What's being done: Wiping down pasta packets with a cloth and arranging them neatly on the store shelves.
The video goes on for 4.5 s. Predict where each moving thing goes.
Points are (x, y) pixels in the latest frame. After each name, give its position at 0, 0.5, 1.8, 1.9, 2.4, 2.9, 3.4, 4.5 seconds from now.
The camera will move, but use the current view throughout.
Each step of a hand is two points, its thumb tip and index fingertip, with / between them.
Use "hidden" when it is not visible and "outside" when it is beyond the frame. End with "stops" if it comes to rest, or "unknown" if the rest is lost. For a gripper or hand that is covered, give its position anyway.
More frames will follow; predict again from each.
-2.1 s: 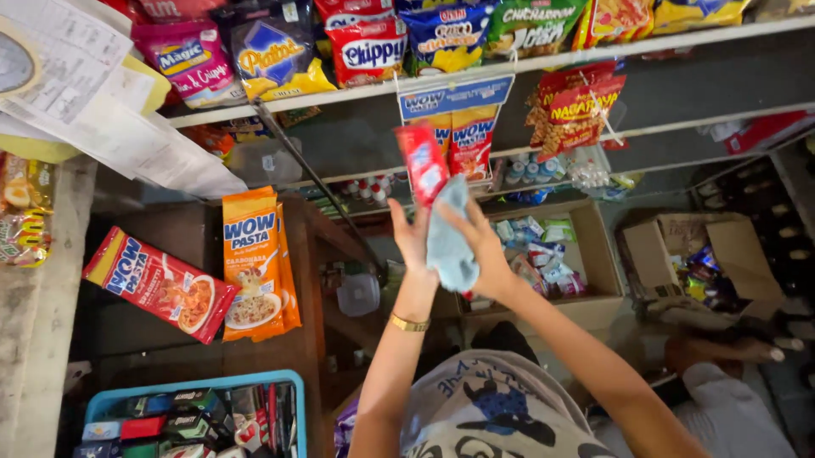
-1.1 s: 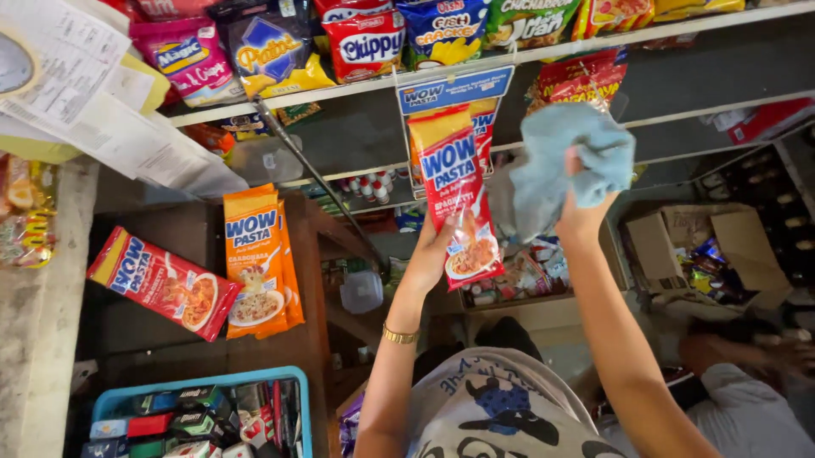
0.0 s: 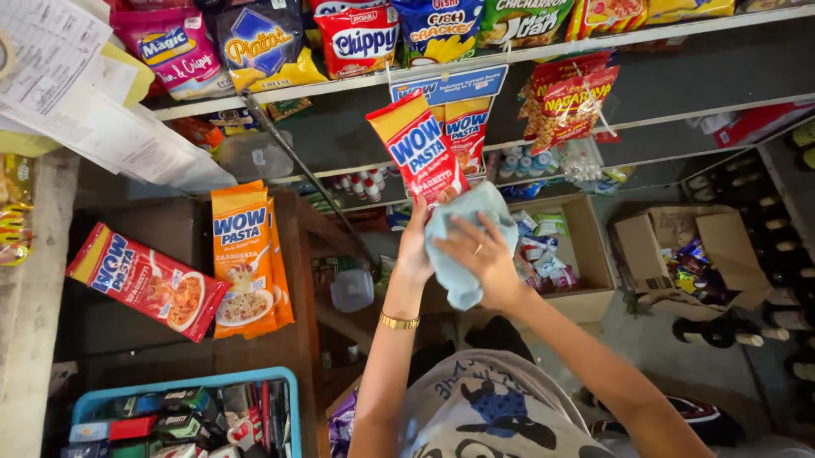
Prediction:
red Wow Pasta spaghetti packet: (427, 172) (437, 178) (450, 220) (457, 222) (425, 174) (432, 174) (464, 202) (475, 231)
light blue cloth: (467, 239) (460, 242) (453, 243) (453, 225) (448, 231) (467, 229) (493, 214) (476, 174)
left hand: (418, 197)/(452, 189) (419, 201)/(453, 194) (417, 211)/(449, 203) (426, 218)/(451, 208) (398, 180)/(424, 169) (409, 180)/(436, 164) (479, 210)/(456, 170) (457, 211)/(458, 184)
right hand: (453, 273)/(439, 237) (446, 278)/(435, 224) (437, 279)/(432, 218) (435, 257)/(433, 198) (431, 260)/(421, 216) (453, 228)/(451, 193) (474, 184)/(480, 171) (450, 177)/(457, 138)

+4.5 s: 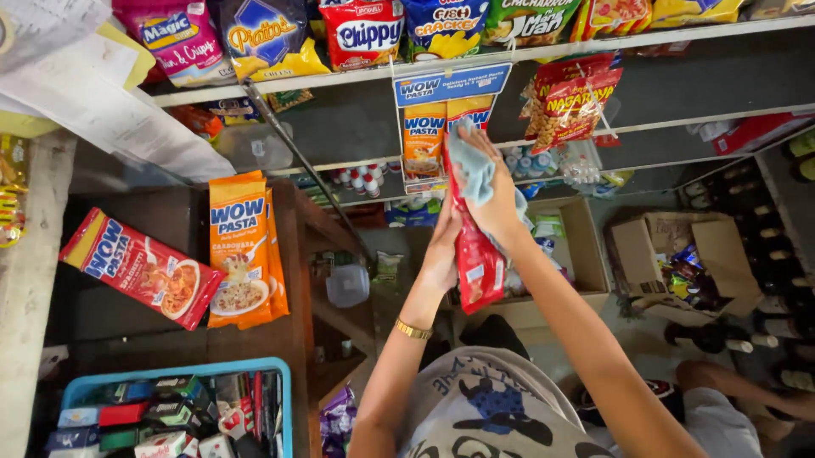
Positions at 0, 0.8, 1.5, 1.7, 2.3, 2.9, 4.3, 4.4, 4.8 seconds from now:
red Wow Pasta spaghetti packet: (474, 229) (461, 211) (434, 183) (465, 204) (475, 196) (477, 135) stops
light blue cloth: (476, 172) (464, 214) (450, 236) (480, 243) (520, 224) (524, 197) (495, 190) stops
left hand: (457, 209)/(457, 182) (435, 199)/(441, 175) (404, 198)/(427, 178) (448, 210)/(456, 187) (459, 193)/(461, 189) (468, 136)/(466, 130) (457, 144)/(453, 135) (456, 142)/(452, 134) (480, 141)/(454, 119)
right hand: (451, 175)/(459, 136) (445, 230)/(443, 188) (428, 256)/(441, 207) (462, 217)/(461, 206) (524, 212)/(525, 187) (504, 157)/(511, 118) (481, 156)/(488, 134) stops

